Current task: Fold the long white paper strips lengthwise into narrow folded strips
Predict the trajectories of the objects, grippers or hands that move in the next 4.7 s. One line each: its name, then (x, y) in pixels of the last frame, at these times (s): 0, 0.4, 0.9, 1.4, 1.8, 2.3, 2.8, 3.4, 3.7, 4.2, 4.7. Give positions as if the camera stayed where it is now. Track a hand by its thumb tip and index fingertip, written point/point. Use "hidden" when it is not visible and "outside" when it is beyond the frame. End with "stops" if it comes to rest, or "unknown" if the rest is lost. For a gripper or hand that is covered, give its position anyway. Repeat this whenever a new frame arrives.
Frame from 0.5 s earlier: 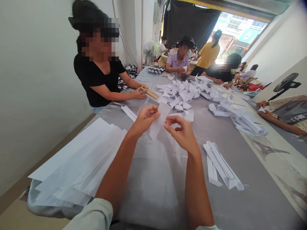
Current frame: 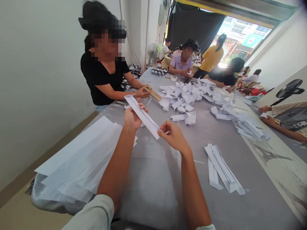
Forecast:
white paper strip: (143, 117) (129, 115) (121, 120) stops
white paper strip: hidden hidden (111, 160) (125, 149) (161, 134) (168, 132) (172, 120) (164, 118) (162, 117) (156, 123) (149, 118)
left hand: (140, 104)/(141, 99) (110, 102)/(105, 96) (165, 117)/(170, 113) (160, 114)/(165, 111) (167, 122)/(164, 115) (171, 113)/(166, 114) (167, 105)/(163, 111) (152, 99)/(155, 101) (166, 103)/(164, 105) (145, 95)/(151, 99) (124, 103)/(128, 102)
right hand: (158, 131)/(161, 131) (140, 125)/(143, 125) (126, 142)/(133, 136) (149, 126)/(149, 128) (179, 114)/(177, 115) (190, 111)/(183, 113) (183, 113)/(179, 116) (167, 116)/(171, 111) (161, 119)/(160, 119) (159, 126)/(159, 116) (168, 123)/(166, 130)

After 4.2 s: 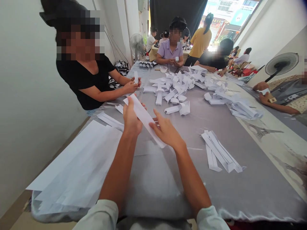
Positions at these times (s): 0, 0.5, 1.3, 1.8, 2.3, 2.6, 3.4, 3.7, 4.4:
white paper strip: (146, 119) (138, 116) (137, 107) (136, 107) (124, 112) (135, 106) (195, 146) (201, 148) (201, 148)
white paper strip: hidden hidden hidden hidden hidden hidden hidden (110, 170) (158, 171)
left hand: (128, 93)/(137, 95) (110, 104)/(114, 103) (111, 100)/(114, 98) (103, 98)/(111, 95) (86, 102)/(96, 99) (106, 94)/(110, 93) (147, 137)/(145, 133) (137, 164)/(132, 150) (149, 174)/(148, 162)
right hand: (150, 123)/(149, 112) (158, 118)/(157, 126) (166, 108)/(167, 108) (164, 109)/(166, 107) (146, 116)/(146, 113) (160, 111)/(161, 114) (205, 165)/(199, 162) (203, 170)/(200, 166) (160, 178)/(163, 168)

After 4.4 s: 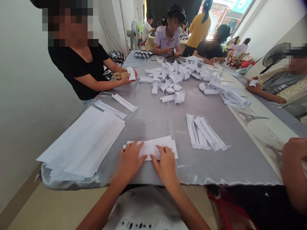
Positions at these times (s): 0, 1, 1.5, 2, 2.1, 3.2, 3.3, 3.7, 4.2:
white paper strip: (152, 149) (148, 151) (150, 150) (152, 120) (151, 106) (157, 103) (158, 103) (141, 101) (131, 91)
white paper strip: (150, 142) (128, 143) (112, 143) stops
left hand: (144, 153)/(143, 144) (123, 148)/(119, 147) (143, 144)/(143, 136) (144, 105)/(143, 113) (140, 89)/(141, 95) (159, 92)/(159, 93) (158, 91)/(158, 93) (133, 84)/(133, 90) (117, 86)/(116, 87)
right hand: (154, 154)/(156, 147) (155, 150)/(162, 137) (156, 147)/(161, 136) (165, 118)/(168, 109) (167, 104)/(163, 96) (168, 88)/(166, 96) (168, 87)/(167, 95) (150, 112)/(153, 114) (151, 100)/(149, 103)

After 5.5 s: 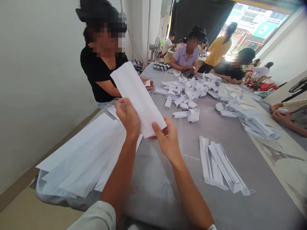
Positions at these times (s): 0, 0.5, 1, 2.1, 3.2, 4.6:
white paper strip: (138, 100) (140, 103) (145, 103) (152, 118) (167, 132) (163, 144)
left hand: (125, 96)/(130, 101) (134, 96)/(135, 98) (142, 101)/(144, 104) (158, 111)/(159, 111) (179, 135)/(179, 127) (183, 130)/(179, 122)
right hand: (155, 121)/(154, 118) (155, 120)/(153, 120) (156, 121)/(154, 119) (163, 122)/(164, 114) (190, 116)/(188, 112) (182, 122)/(178, 120)

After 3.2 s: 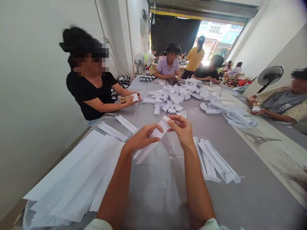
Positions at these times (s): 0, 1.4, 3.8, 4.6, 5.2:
white paper strip: (153, 138) (152, 150) (120, 124) stops
white paper strip: (107, 177) (107, 177) hidden (151, 144) (146, 143)
left hand: (163, 139)/(163, 132) (166, 134)/(164, 127) (151, 129)/(154, 125) (150, 123)/(144, 123) (146, 117)/(143, 114)
right hand: (169, 120)/(168, 117) (165, 127)/(162, 126) unknown

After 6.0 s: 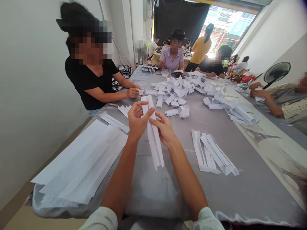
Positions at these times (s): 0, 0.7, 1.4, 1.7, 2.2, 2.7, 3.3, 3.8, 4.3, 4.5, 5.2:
white paper strip: (153, 132) (138, 120) (129, 112) (132, 106) (133, 101) (137, 103) (144, 102) (156, 139) (193, 149) (194, 147) hidden
left hand: (155, 108)/(147, 105) (127, 103)/(126, 102) (111, 102)/(103, 102) (147, 108)/(142, 104) (159, 111)/(155, 110) (160, 113)/(154, 107) (157, 113)/(157, 114) (151, 109)/(150, 111) (154, 108)/(152, 109) (157, 109)/(155, 111) (208, 166)/(209, 164)
right hand: (149, 118)/(151, 114) (153, 131)/(153, 128) (159, 115)/(163, 113) (161, 114)/(165, 115) (164, 112)/(162, 114) (160, 116)/(159, 110) (154, 124)/(159, 126) (168, 160)/(174, 159) (196, 165)/(196, 161) (198, 162)/(199, 157) (116, 147)/(126, 136)

